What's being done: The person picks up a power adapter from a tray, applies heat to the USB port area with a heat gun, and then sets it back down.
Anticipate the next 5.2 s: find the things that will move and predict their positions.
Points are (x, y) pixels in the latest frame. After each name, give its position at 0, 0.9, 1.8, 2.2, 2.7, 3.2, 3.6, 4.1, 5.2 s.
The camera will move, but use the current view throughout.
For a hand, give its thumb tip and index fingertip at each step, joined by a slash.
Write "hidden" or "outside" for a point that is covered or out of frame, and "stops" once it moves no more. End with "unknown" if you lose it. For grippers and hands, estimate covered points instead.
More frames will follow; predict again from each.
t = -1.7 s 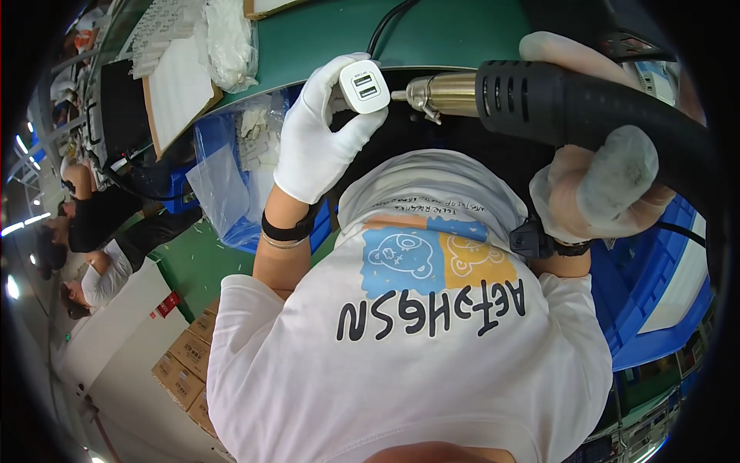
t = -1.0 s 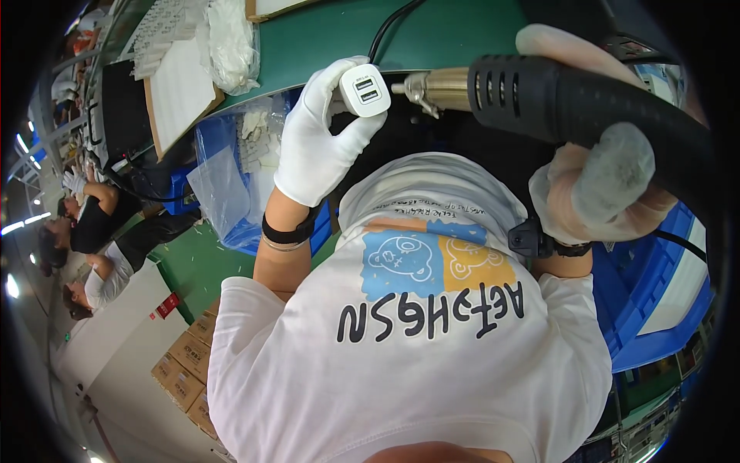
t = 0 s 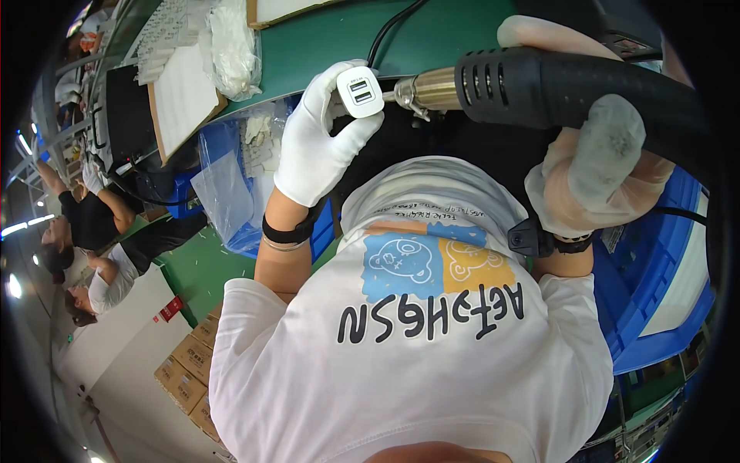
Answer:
black heat gun with metal nozzle: (547, 89) (545, 82) (541, 106) (538, 98) (535, 111) (539, 104) (540, 102) (553, 103) (536, 98)
white dual-USB power adapter: (361, 91) (360, 89) (361, 83) (361, 84) (361, 83) (359, 83) (359, 83) (356, 80) (350, 81)
left hand: (379, 119)/(359, 68) (376, 117)/(354, 64) (384, 110)/(350, 61) (386, 109)/(349, 62) (386, 107)/(346, 62) (387, 103)/(344, 62) (388, 101)/(344, 62) (386, 99)/(340, 60) (383, 88)/(359, 58)
right hand: (603, 97)/(580, 51) (591, 120)/(588, 91) (595, 157)/(568, 13) (588, 137)/(622, 13) unknown

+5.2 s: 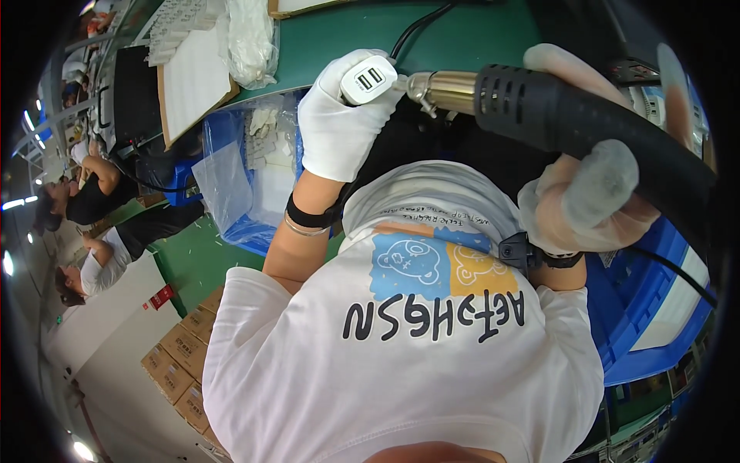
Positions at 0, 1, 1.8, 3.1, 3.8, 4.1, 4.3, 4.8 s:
black heat gun with metal nozzle: (558, 115) (557, 130) (556, 128) (523, 121) (533, 129) (536, 131) (527, 119) (561, 119)
left hand: (401, 90)/(380, 58) (395, 92)/(376, 56) (398, 89)/(377, 54) (385, 94)/(380, 52) stops
right hand: (605, 173)/(607, 65) (604, 182)/(567, 90) (613, 192)/(565, 84) (624, 191)/(558, 92) (622, 174)/(568, 89) (614, 169)/(567, 87) (606, 153)/(564, 80) unknown

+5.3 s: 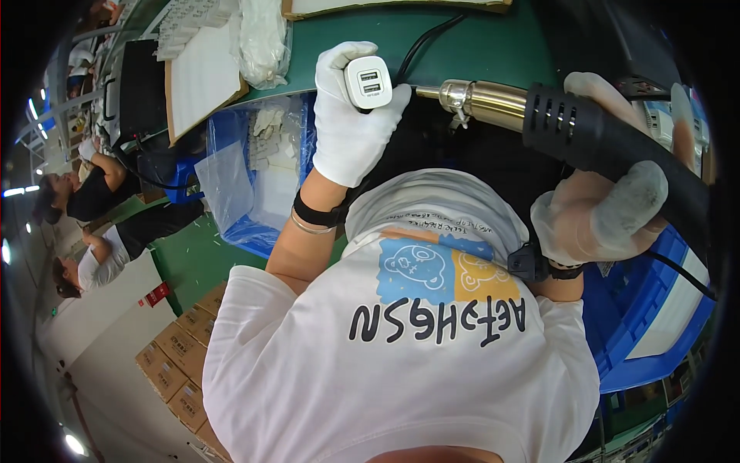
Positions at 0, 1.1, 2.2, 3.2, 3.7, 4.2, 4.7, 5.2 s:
black heat gun with metal nozzle: (597, 137) (541, 139) (543, 142) (547, 135) (533, 148) (608, 141) (624, 137) (570, 129)
white dual-USB power adapter: (369, 83) (370, 77) (367, 77) (370, 77) (370, 77) (364, 80) (357, 72) (384, 79)
left hand: (402, 95)/(365, 52) (398, 86)/(360, 49) (404, 85)/(360, 51) (408, 83)/(359, 50) (406, 84)/(362, 50) (403, 90)/(360, 53) (374, 76)/(370, 50) (342, 59)/(418, 69)
right hand: (652, 187)/(637, 92) (575, 186)/(562, 107) (587, 152)/(574, 88) (579, 170)/(560, 103) (600, 177)/(580, 96) (648, 191)/(645, 106) (656, 187)/(673, 130) (645, 190)/(664, 104)

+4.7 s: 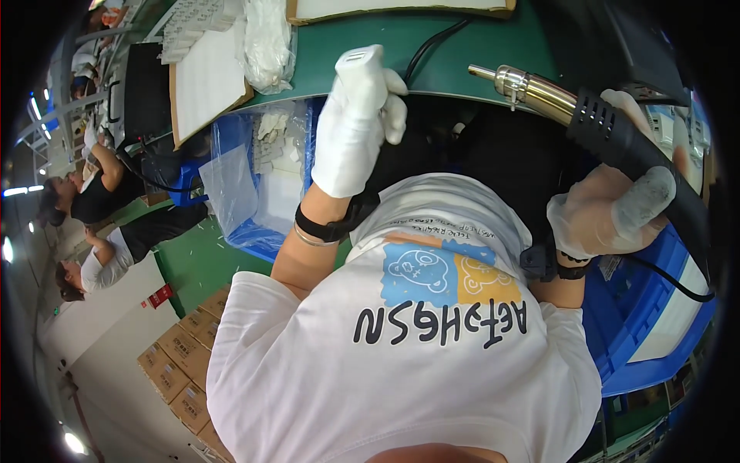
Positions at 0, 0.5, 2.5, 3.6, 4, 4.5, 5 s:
black heat gun with metal nozzle: (624, 142) (571, 135) (642, 184) (662, 168) (608, 177) (592, 180) (611, 152)
white dual-USB power adapter: (362, 78) (389, 85) hidden hidden hidden hidden hidden
white dual-USB power adapter: hidden hidden outside (399, 71) (415, 102) (416, 106) (422, 112)
left hand: (380, 82)/(375, 55) (348, 65)/(422, 75) outside (419, 110)/(396, 44) (426, 138)/(412, 77) (427, 142)/(411, 79) (432, 149)/(420, 84)
right hand: (656, 191)/(673, 134) (645, 194)/(664, 108) (664, 220)/(676, 163) (701, 258)/(688, 126) (662, 252)/(598, 137) (648, 220)/(591, 124) (670, 220)/(602, 116)

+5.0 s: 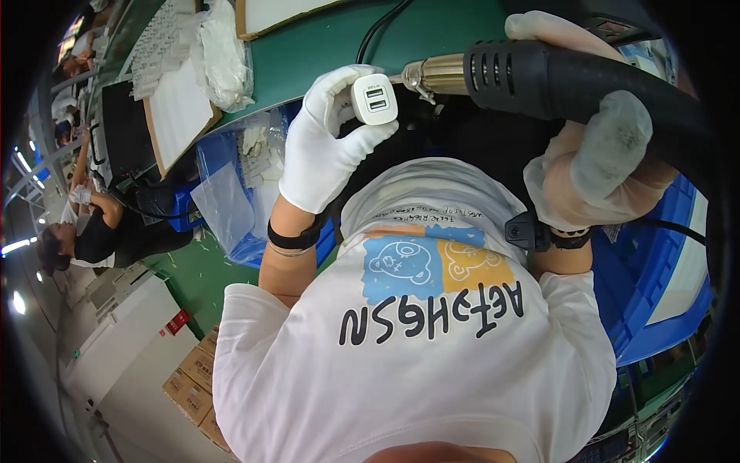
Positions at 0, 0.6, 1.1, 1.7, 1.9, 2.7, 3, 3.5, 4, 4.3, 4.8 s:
black heat gun with metal nozzle: (553, 81) (547, 65) (526, 76) (543, 110) (552, 103) (596, 89) (580, 86) (560, 89) (552, 105) (549, 100) (554, 92)
white dual-USB power adapter: (375, 100) (377, 95) (373, 90) (357, 79) (355, 81) (351, 94) (350, 101) (355, 101) stops
left hand: (393, 133)/(367, 73) (393, 129)/(369, 72) (396, 124)/(364, 66) (388, 105)/(344, 56) (388, 104)/(345, 57) (386, 116)/(379, 67) (376, 129)/(367, 78) (363, 129)/(364, 79) (361, 131)/(366, 83) stops
right hand: (644, 138)/(542, 50) (589, 57)/(551, 12) (584, 103)/(558, 66) (602, 189)/(647, 50) (629, 144)/(650, 53) unknown

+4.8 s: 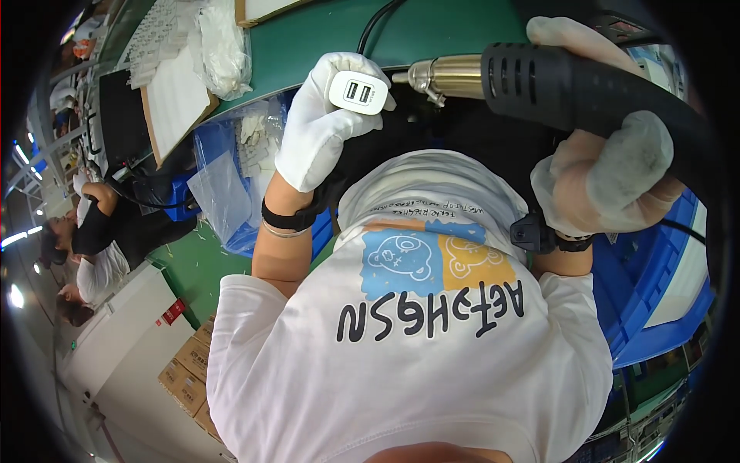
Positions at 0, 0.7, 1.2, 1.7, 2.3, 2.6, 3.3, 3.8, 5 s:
black heat gun with metal nozzle: (572, 89) (568, 106) (553, 124) (549, 115) (553, 111) (552, 109) (572, 93) (596, 88) (529, 70)
white dual-USB power adapter: (358, 93) (361, 92) (359, 88) (364, 88) (362, 87) (367, 89) (355, 84) (355, 79) (379, 71)
left hand: (361, 121)/(371, 70) (364, 123)/(372, 73) (371, 121)/(368, 70) (376, 118)/(371, 70) (379, 117)/(367, 67) (382, 120)/(371, 67) (376, 110)/(358, 63) (374, 102)/(365, 58) (340, 69)/(389, 62)
right hand: (659, 166)/(564, 62) (644, 149)/(556, 61) (628, 184)/(545, 58) (627, 165)/(562, 55) (640, 162)/(629, 33) unknown

